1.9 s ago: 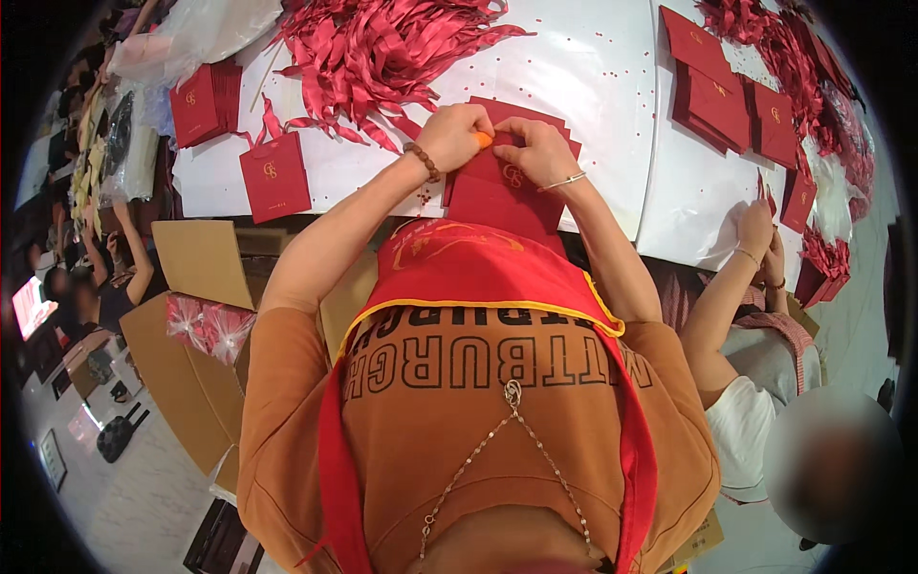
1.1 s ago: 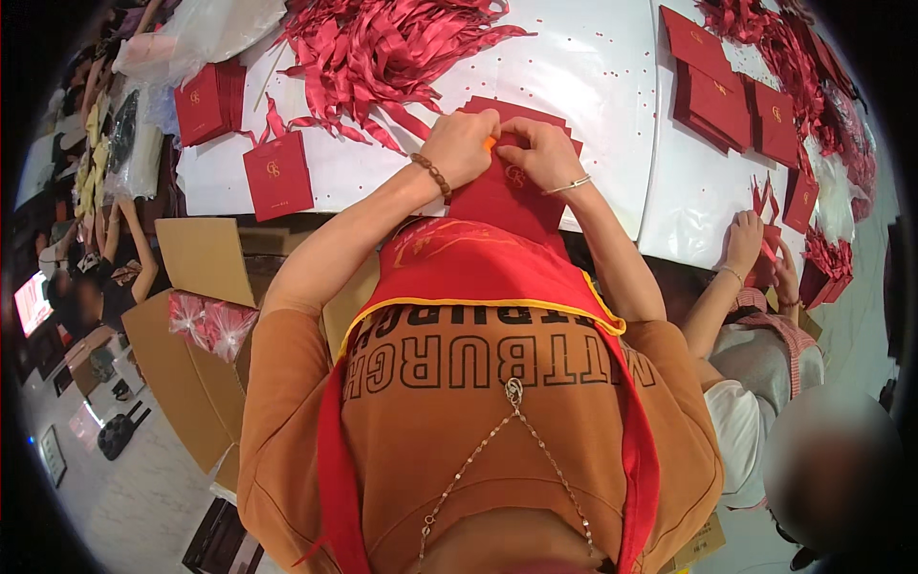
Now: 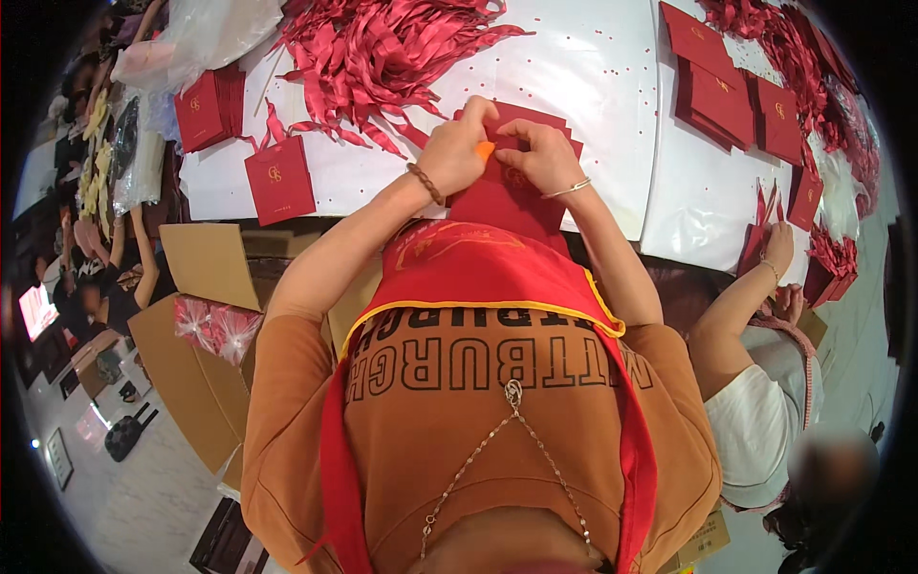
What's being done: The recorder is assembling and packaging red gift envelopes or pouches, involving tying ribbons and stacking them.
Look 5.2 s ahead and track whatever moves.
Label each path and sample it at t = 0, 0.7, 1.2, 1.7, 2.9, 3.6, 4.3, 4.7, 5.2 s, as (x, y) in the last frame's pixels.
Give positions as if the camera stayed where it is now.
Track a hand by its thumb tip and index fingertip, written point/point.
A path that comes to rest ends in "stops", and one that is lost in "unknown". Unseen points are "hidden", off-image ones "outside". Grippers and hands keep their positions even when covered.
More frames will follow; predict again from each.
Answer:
red paper gift bag with gold logo: (508, 188) (508, 187) (502, 188) (505, 185) (500, 181) (485, 173) (502, 180) stops
red satin ribbon: (413, 135) (427, 148) (436, 157) (453, 130) (383, 137) (461, 113) (457, 113) (462, 111) (464, 109)
left hand: (484, 141)/(491, 117) (485, 144)/(488, 121) (483, 133)/(475, 133) (461, 75)/(463, 70) (284, 157)/(298, 125) (452, 128)/(456, 123) (492, 135)/(491, 133) stops

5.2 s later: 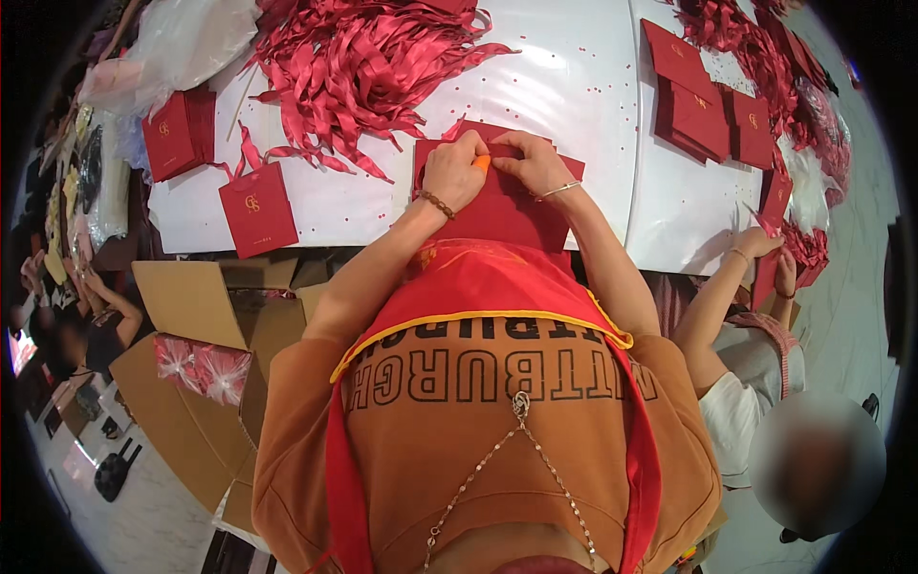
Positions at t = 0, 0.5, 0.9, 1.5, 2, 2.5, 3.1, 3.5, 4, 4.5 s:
red paper gift bag with gold logo: (491, 202) (482, 201) (474, 202) (456, 207) (454, 200) (449, 209) (506, 176) (498, 181) (493, 202) (490, 203)
red satin ribbon: (450, 133) (439, 132) (433, 131) (417, 202) (432, 202) (436, 120) (500, 91) (504, 106) (488, 121) (484, 118)
red satin ribbon: hidden hidden hidden hidden hidden hidden hidden (347, 152) (382, 168) (380, 163)
left hand: (483, 157)/(480, 152) (479, 162)/(474, 151) (467, 168)/(464, 154) (460, 159)/(450, 168) (427, 105)/(425, 110) (443, 80)/(439, 100) (463, 151)/(468, 138) (384, 188)/(389, 173) (461, 179)/(460, 173) (460, 160)/(459, 153)
right hand: (497, 165)/(495, 146) (492, 171)/(492, 150) (487, 173)/(486, 154) (475, 180)/(471, 159) (481, 179)/(480, 160) (484, 194)/(479, 174) (598, 130)/(589, 128) (523, 153)/(524, 139) (487, 160)/(491, 140) (482, 166)/(481, 143)

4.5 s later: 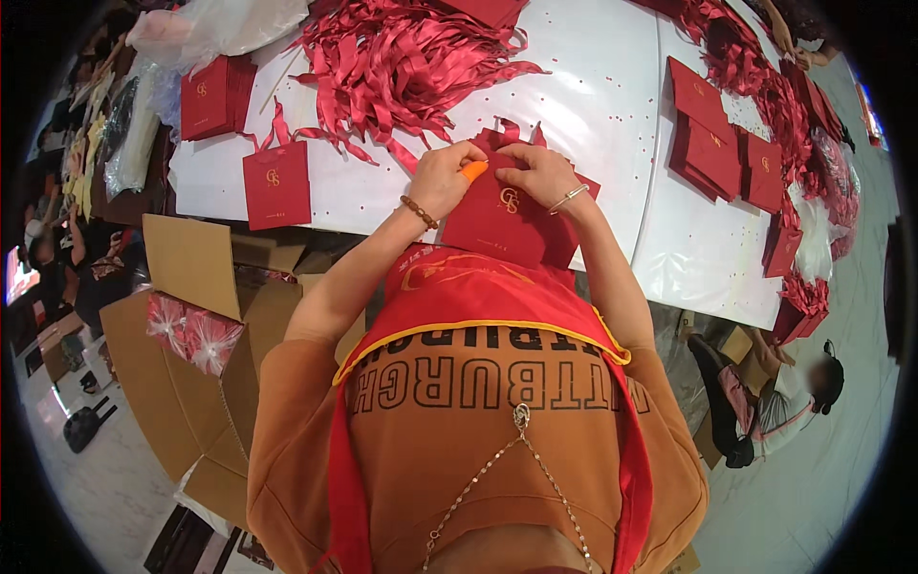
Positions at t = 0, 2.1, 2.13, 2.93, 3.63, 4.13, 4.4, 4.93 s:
red satin ribbon: (403, 156) (407, 161) (407, 161) (410, 155) (458, 179) (462, 172) (451, 179) (421, 148)
left hand: (480, 166)/(480, 159) (490, 170)/(495, 146) (490, 169)/(496, 145) (499, 175)/(503, 151) (482, 162)/(478, 170) (488, 138)/(488, 117) (431, 206)/(452, 147) (320, 161)/(349, 113)
right hand: (500, 174)/(502, 153) (502, 182)/(495, 160) (503, 182)/(494, 159) (500, 183)/(489, 156) (489, 183)/(495, 171) (499, 173)/(504, 158) (503, 167)/(505, 149) (496, 168)/(500, 150)

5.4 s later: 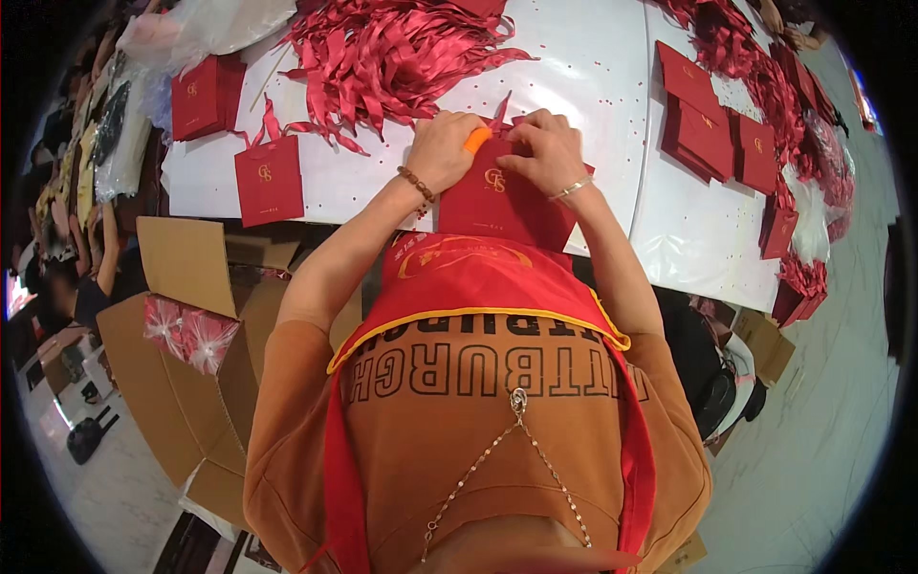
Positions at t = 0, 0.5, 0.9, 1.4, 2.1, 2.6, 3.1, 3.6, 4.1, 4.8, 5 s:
red paper gift bag with gold logo: (495, 191) (510, 197) (509, 197) (509, 197) (507, 197) (503, 197) (495, 196) (472, 191) stops
red satin ribbon: (501, 112) (513, 120) (511, 119) (510, 117) (508, 118) (501, 120) (488, 118) (493, 114) (498, 110) (487, 136) (484, 135)
red satin ribbon: (427, 126) (432, 153) (429, 156) (429, 154) (428, 155) (427, 153) (414, 163) (425, 195) (433, 187) (432, 200) (432, 201)
left hand: (484, 135)/(482, 132) (505, 155)/(505, 149) (502, 162)/(498, 156) (505, 153)/(503, 151) (507, 155)/(507, 150) (506, 160)/(506, 147) (495, 165)/(505, 145) (489, 151)/(480, 154) (491, 135)/(487, 140) (501, 113)/(476, 117) (498, 112)/(466, 130)
right hand: (505, 159)/(513, 136) (526, 173)/(528, 155) (522, 170)/(520, 148) (520, 167)/(521, 145) (520, 170)/(524, 152) (516, 168)/(525, 156) (514, 173)/(516, 156) (502, 172)/(500, 153) stops

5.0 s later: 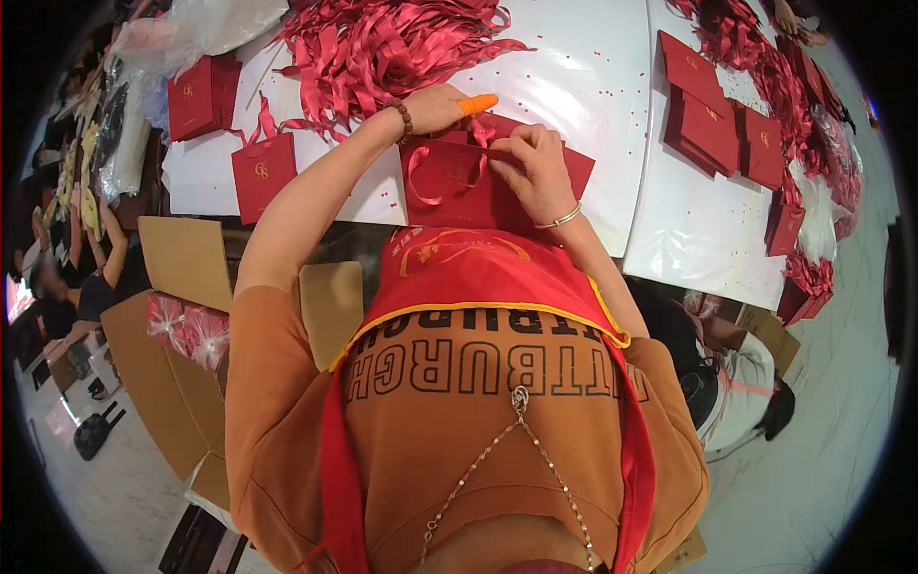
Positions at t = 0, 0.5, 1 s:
red paper gift bag with gold logo: (465, 187) (453, 185) (436, 183)
red satin ribbon: (479, 129) (452, 92) hidden
red satin ribbon: (427, 197) (425, 104) hidden
left hand: (493, 105)/(461, 125) (457, 44)/(448, 59) (420, 144)/(402, 127)
right hand: (500, 164)/(498, 145) (481, 177)/(481, 137) (460, 145)/(472, 121)

